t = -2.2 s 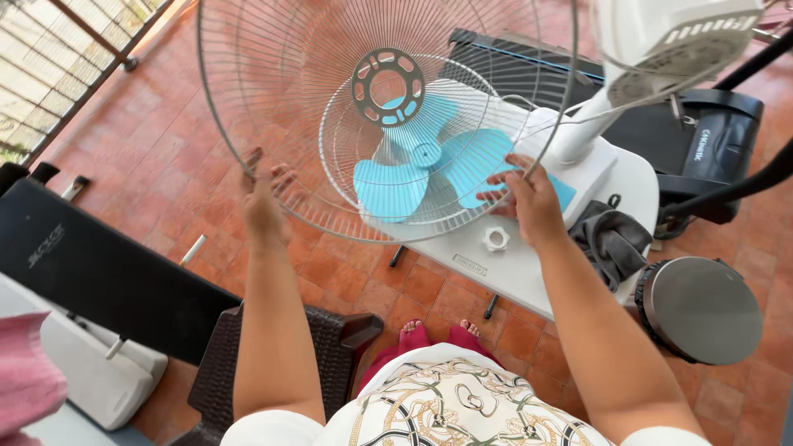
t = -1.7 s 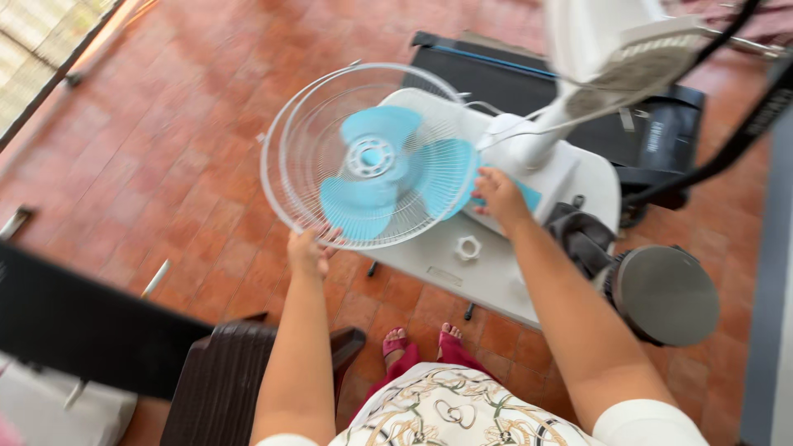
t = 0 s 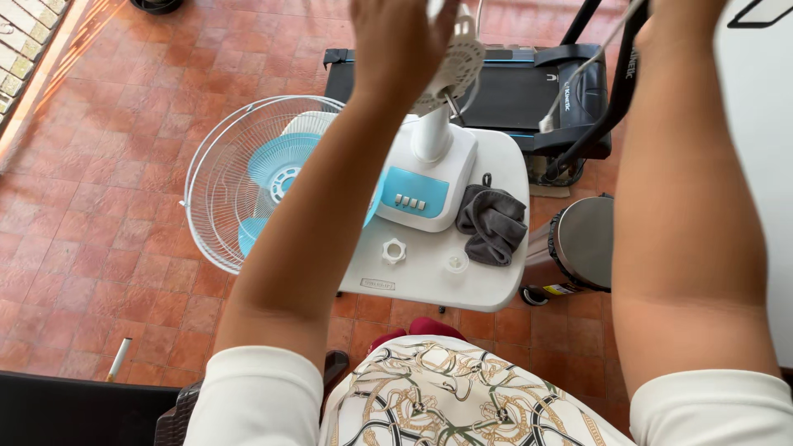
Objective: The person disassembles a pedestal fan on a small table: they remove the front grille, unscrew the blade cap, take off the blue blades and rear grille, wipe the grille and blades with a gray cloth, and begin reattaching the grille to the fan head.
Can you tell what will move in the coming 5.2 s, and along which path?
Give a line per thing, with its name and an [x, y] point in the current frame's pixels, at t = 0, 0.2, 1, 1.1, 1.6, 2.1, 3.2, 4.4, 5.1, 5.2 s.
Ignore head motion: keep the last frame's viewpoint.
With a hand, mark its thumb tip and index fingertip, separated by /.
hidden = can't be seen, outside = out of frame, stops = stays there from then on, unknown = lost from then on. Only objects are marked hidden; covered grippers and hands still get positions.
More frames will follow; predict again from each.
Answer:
gray cloth: [492, 223] [492, 223] [492, 223] [492, 223] [487, 195] [485, 194] [553, 168] [510, 156] [474, 158] [465, 171]
white power cord with plug: hidden [548, 82] [488, 158] [477, 164] [461, 156] stops

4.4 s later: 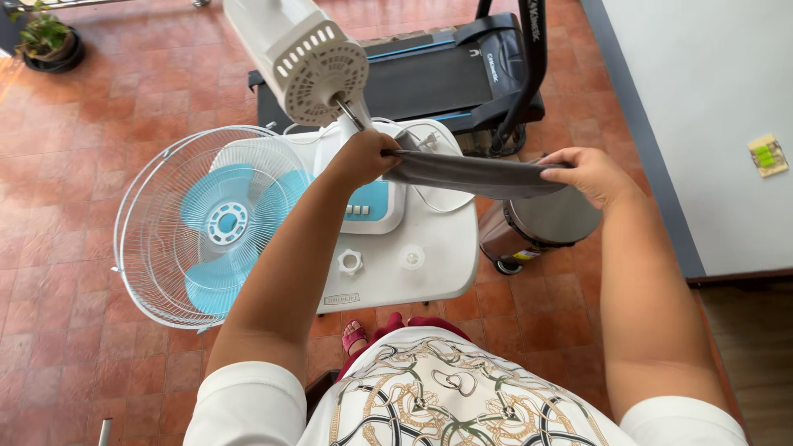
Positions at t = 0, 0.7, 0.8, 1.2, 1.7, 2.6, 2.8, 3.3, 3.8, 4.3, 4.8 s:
gray cloth: [473, 175] [448, 185] [442, 198] [354, 101] [398, 105] outside outside outside outside [373, 122] [307, 149]
left hand: [394, 160]/[396, 154] [427, 162]/[429, 152] [415, 163]/[418, 156] [248, 94]/[221, 71] [270, 44]/[257, 12] [281, 74]/[272, 41] [275, 81]/[269, 44] [295, 86]/[287, 51] [302, 78]/[287, 52] [293, 64]/[285, 43] [299, 50]/[286, 42]
right hand: [543, 170]/[541, 157] [477, 174]/[474, 150] [459, 186]/[439, 167] [327, 131]/[336, 90] [364, 102]/[391, 76] outside [326, 28]/outside outside outside [363, 115]/[383, 89] [317, 148]/[314, 121]

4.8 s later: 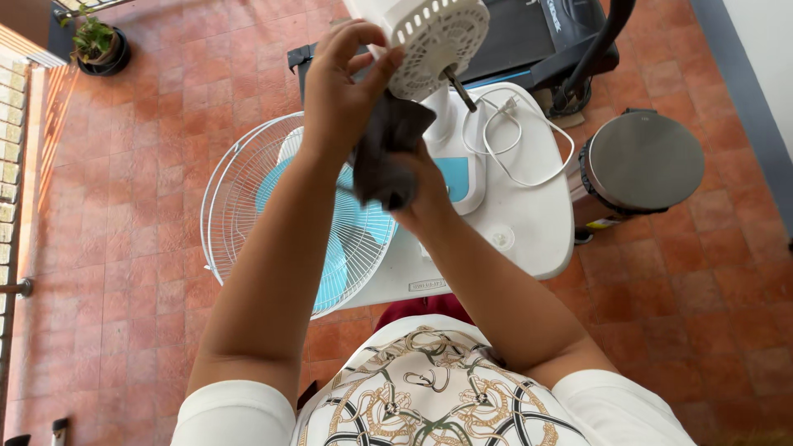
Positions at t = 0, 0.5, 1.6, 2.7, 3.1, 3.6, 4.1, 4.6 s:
gray cloth: [389, 146] [453, 105] [482, 111] [407, 69] [416, 100] [426, 134] [431, 185] [459, 186]
left hand: [398, 52]/[382, 42] [403, 52]/[394, 39] [429, 51]/[416, 39] [459, 82]/[442, 66] [467, 67]/[451, 51] [426, 157]/[406, 133] [382, 205]/[377, 203] [406, 225]/[386, 203]
right hand: [403, 151]/[400, 121] [439, 130]/[452, 96] [475, 145]/[467, 131] [387, 138]/[387, 117] [403, 152]/[399, 126] [438, 173]/[416, 155] [444, 211]/[424, 211] [479, 200]/[465, 203]

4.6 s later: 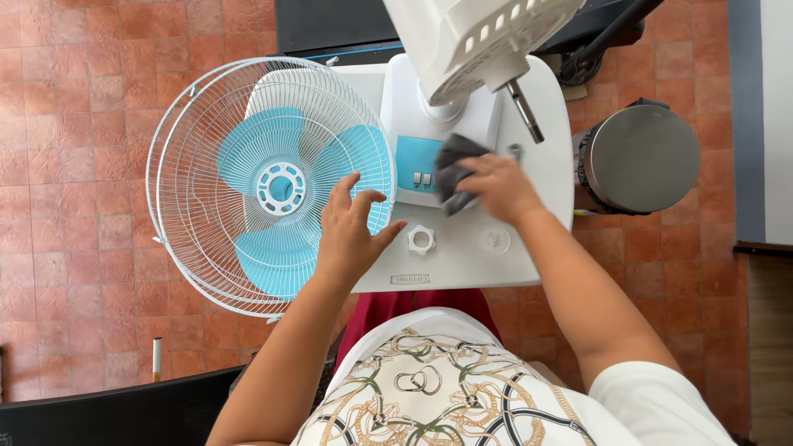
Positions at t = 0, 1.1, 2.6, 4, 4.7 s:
gray cloth: [461, 172] [493, 152] [533, 175] stops
left hand: [401, 225]/[379, 200] [386, 238]/[377, 226] [419, 72]/outside [258, 44]/[261, 7] [167, 268]/[178, 282]
right hand: [483, 187]/[467, 190] [500, 165]/[488, 157] [542, 29]/outside [534, 18]/[526, 39] [376, 191]/[390, 202]

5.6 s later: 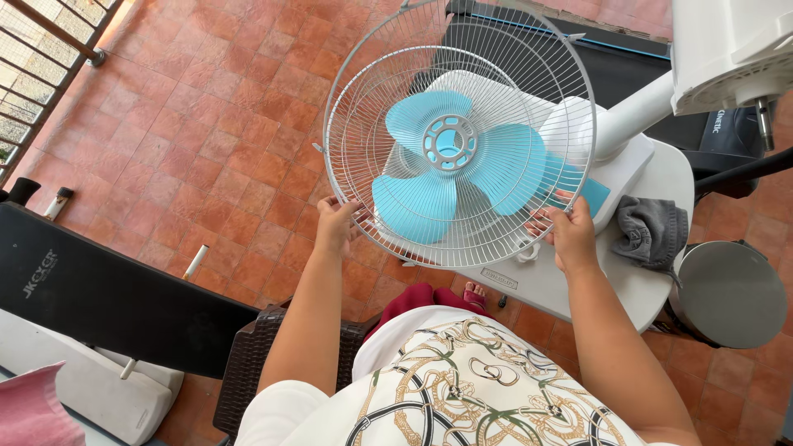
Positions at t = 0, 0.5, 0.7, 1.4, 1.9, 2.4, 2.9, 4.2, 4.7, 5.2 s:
white wire rear fan grille: [454, 139] [447, 102] [432, 85] [414, 117] [455, 119] [452, 109] [450, 106] [413, 88] [466, 88] [415, 91]
gray cloth: [652, 232] [652, 232] [652, 232] [630, 192] [492, 60] [517, 61] [459, 221] [523, 210] [386, 127] [530, 220]
left hand: [353, 204]/[339, 197] [360, 192]/[358, 171] [369, 189]/[365, 168] [382, 229]/[376, 215] [390, 230]/[391, 213] [363, 217]/[390, 204] [359, 214]/[366, 195] [319, 203]/[329, 182] [335, 201]/[351, 181] [306, 196]/[316, 173]
right hand: [552, 208]/[556, 191] [598, 167]/[593, 151] [640, 169]/[621, 171] [629, 199]/[638, 178] [490, 99]/[480, 59] [525, 95]/[512, 75] [490, 240]/[467, 243] [526, 210]/[502, 206] [400, 133]/[367, 115] [526, 225]/[501, 217]

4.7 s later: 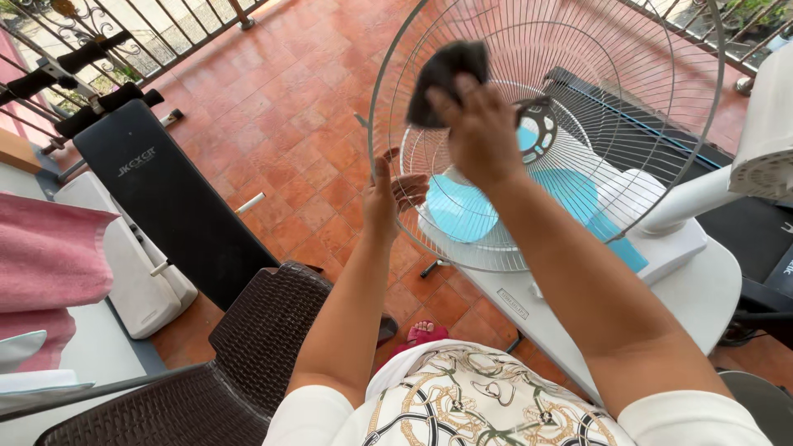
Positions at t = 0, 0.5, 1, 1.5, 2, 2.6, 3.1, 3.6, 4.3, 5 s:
white wire rear fan grille: [535, 124] [499, 115] [516, 132] [522, 140] [522, 145] [535, 162] [534, 183] [563, 135] [533, 104] [516, 67]
gray cloth: [447, 82] [541, 240] [690, 273] [787, 382] stops
left hand: [377, 160]/[397, 152] [355, 143]/[372, 131] [380, 151]/[394, 145] [387, 168]/[398, 161] [386, 167]/[399, 161] [388, 172]/[403, 167] [401, 172]/[416, 170] [405, 134]/[418, 131] [385, 128]/[399, 125] [353, 112]/[372, 104]
right hand: [458, 126]/[437, 97] [536, 262]/[516, 244] [636, 270]/[655, 255] [672, 113]/[689, 82] [676, 124]/[683, 111] outside outside [480, 236]/[507, 236] [459, 246]/[469, 236] [645, 198]/[666, 191]

